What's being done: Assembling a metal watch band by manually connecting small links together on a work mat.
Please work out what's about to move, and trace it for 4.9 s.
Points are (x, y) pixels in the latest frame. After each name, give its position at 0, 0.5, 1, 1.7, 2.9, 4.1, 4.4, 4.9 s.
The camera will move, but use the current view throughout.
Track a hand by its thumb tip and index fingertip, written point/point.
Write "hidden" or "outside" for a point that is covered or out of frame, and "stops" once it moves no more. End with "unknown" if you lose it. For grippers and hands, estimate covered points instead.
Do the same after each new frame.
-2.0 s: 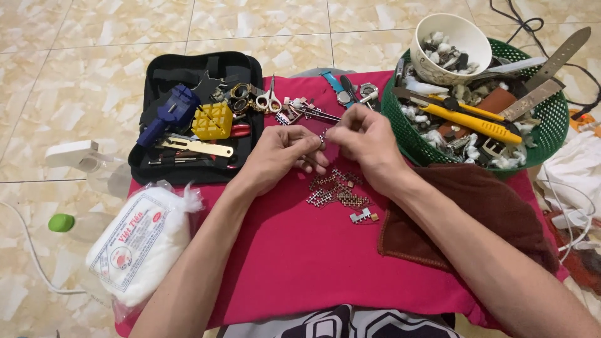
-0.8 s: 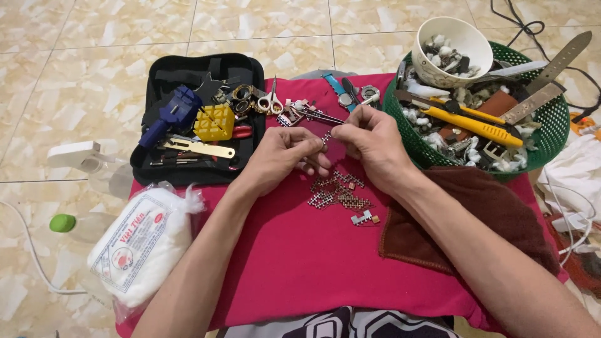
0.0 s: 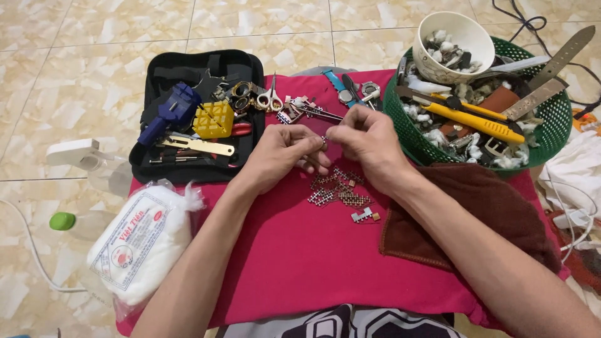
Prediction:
right hand: (327, 136)/(341, 138) (327, 133)/(344, 135) (329, 131)/(344, 135) (327, 133)/(344, 135) (327, 131)/(330, 137) (328, 129)/(331, 142) stops

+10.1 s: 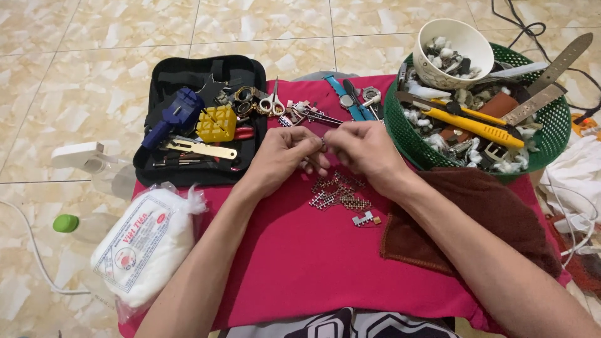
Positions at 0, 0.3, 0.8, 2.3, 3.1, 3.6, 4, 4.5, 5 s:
small metal watch band link piece: (324, 144) (324, 147) (324, 139) (322, 127) (324, 134) (326, 134) (320, 128) (324, 130) (327, 129)
left hand: (318, 142)/(324, 149) (319, 142)/(325, 149) (316, 142)/(324, 149) (320, 136)/(317, 122) (325, 145)/(322, 126) (325, 147)/(322, 129) (323, 142)/(317, 128) (327, 140)/(322, 129) (324, 140)/(322, 126)
right hand: (327, 135)/(331, 150) (326, 137)/(332, 150) (327, 137)/(332, 150) (343, 121)/(337, 135) (329, 130)/(332, 145) (337, 125)/(338, 140) (338, 125)/(336, 140) (335, 123)/(334, 140) (339, 122)/(339, 137)

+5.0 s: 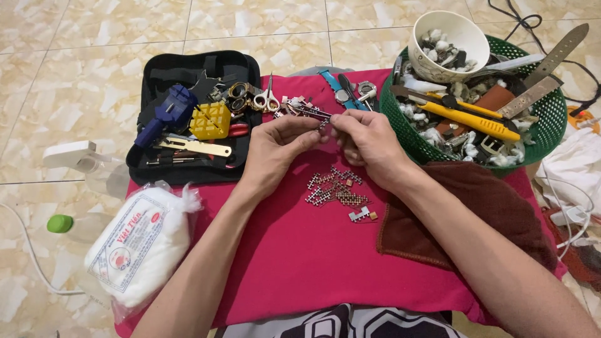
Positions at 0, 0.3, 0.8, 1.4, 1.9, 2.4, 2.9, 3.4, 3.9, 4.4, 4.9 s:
small metal watch band link piece: (323, 126) (319, 127) (322, 137) (322, 137) (322, 132) (320, 136) (315, 126) (300, 119) (304, 125) stops
metal tweezers with cotton tip: (315, 111) (315, 111) (315, 111) (315, 111) (315, 111) (315, 111) (315, 111) (315, 114) (318, 109) (325, 123) (329, 123)
small black sandpaper piece: hidden hidden hidden hidden hidden hidden (341, 139) (329, 169) stops
left hand: (320, 137)/(317, 122) (323, 143)/(316, 120) (325, 153)/(324, 124) (323, 153)/(323, 125) (322, 150)/(324, 121) (322, 150)/(318, 130) (317, 141)/(309, 121) (307, 131)/(297, 109) (311, 135)/(300, 117) (307, 129)/(299, 108) (308, 131)/(305, 108)
right hand: (335, 118)/(334, 134) (325, 130)/(329, 144) (328, 135)/(330, 146) (326, 137)/(330, 149) (330, 126)/(332, 138) (324, 132)/(330, 144) (340, 128)/(341, 145) (327, 121)/(333, 109) (334, 118)/(333, 114) (344, 132)/(344, 125) (345, 129)/(339, 124)

